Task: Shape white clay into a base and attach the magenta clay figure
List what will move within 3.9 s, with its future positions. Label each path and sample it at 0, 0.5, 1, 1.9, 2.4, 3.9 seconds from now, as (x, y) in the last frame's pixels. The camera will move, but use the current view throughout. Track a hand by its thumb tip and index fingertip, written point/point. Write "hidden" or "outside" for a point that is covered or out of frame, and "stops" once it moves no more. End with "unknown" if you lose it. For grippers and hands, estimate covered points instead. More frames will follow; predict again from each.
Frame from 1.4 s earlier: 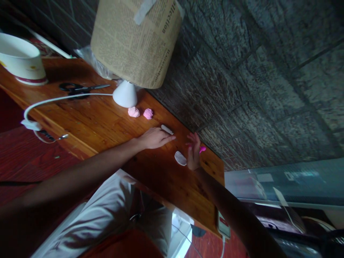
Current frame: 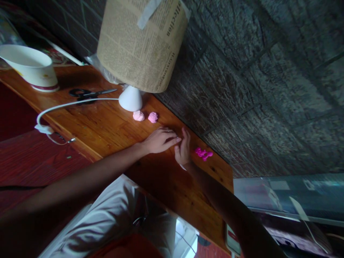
flattened white clay piece: (182, 166) (182, 166) (193, 170) (194, 176) (190, 175) (196, 157)
left hand: (180, 140)/(177, 143) (181, 153)/(182, 149) (185, 165)/(188, 167) (181, 197)/(190, 178) (188, 177)/(192, 164) (194, 157)/(192, 155)
right hand: (175, 146)/(182, 129) (188, 146)/(186, 143) (192, 170)/(191, 171) (188, 192)/(189, 176) (190, 182)/(193, 171) (194, 159)/(193, 155)

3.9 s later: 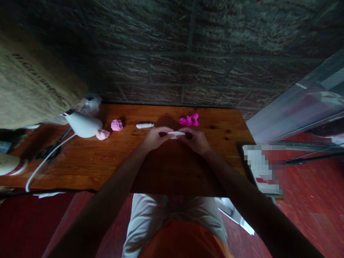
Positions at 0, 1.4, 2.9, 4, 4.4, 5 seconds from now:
right hand: (179, 136)/(177, 133) (181, 133)/(178, 128) (180, 133)/(175, 126) (181, 133)/(178, 128) (180, 134)/(179, 126) (180, 136)/(177, 129)

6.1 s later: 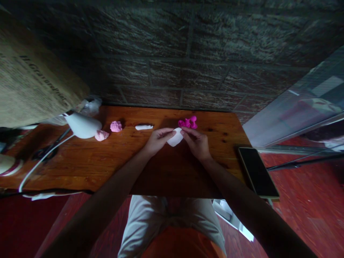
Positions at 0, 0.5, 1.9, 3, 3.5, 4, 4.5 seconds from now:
right hand: (182, 134)/(179, 128) (181, 135)/(178, 128) (180, 134)/(178, 131) (186, 137)/(187, 127) (220, 152)/(229, 139) (173, 138)/(172, 137) (174, 138)/(171, 135)

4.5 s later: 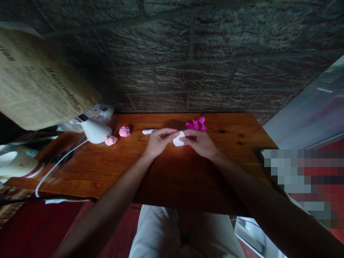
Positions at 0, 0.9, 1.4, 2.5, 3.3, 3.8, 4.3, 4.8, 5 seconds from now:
flattened white clay piece: (179, 139) (180, 135) (183, 140) (183, 135) (182, 134) (182, 132) (181, 137) stops
left hand: (180, 135)/(178, 131) (178, 132)/(179, 133) (183, 138)/(183, 140) (185, 137)/(184, 142) (185, 141)/(182, 146) (182, 137)/(178, 144) (181, 136)/(175, 143) (181, 138)/(180, 139) (181, 138)/(179, 138)
right hand: (180, 139)/(177, 137) (181, 135)/(181, 123) (182, 134)/(180, 134) (183, 133)/(180, 135) (183, 133)/(181, 136) (184, 132)/(181, 132) (182, 133)/(181, 137) (181, 136)/(179, 136) (182, 137)/(178, 136)

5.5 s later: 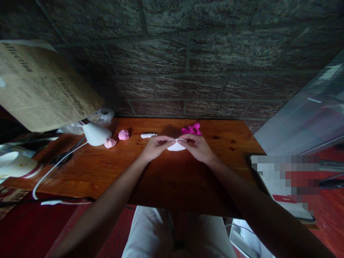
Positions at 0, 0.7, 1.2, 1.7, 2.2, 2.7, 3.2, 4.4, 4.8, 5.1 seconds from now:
flattened white clay piece: (176, 145) (176, 147) (177, 145) (179, 145) (178, 142) (177, 139) (178, 140) (181, 139) stops
left hand: (176, 142)/(176, 141) (176, 142)/(176, 143) (177, 141)/(174, 147) (178, 142)/(174, 148) (179, 144)/(177, 147) (180, 145)/(176, 150) (182, 146)/(179, 149) (175, 136)/(175, 145) stops
right hand: (178, 141)/(177, 142) (179, 141)/(176, 143) (179, 141)/(176, 142) (179, 140)/(176, 141) (177, 141)/(177, 143) (178, 137)/(175, 140) (179, 137)/(177, 138) (180, 137)/(176, 137) (179, 137)/(175, 137) (181, 134)/(176, 135)

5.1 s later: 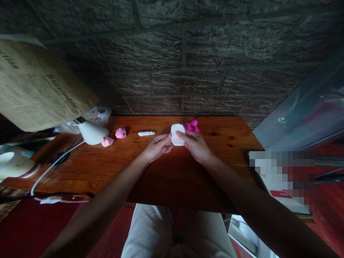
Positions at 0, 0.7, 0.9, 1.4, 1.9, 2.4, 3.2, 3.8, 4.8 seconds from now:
flattened white clay piece: (178, 135) (177, 134) (181, 131) (176, 132) (174, 134) (175, 137) (176, 139) (175, 141) (175, 142)
left hand: (174, 135)/(173, 141) (176, 136)/(172, 143) (174, 135)/(173, 142) (172, 135)/(171, 133) (172, 135)/(171, 137) (174, 136)/(173, 139) (177, 141)/(175, 144) (177, 141)/(176, 143) (175, 138)/(174, 142)

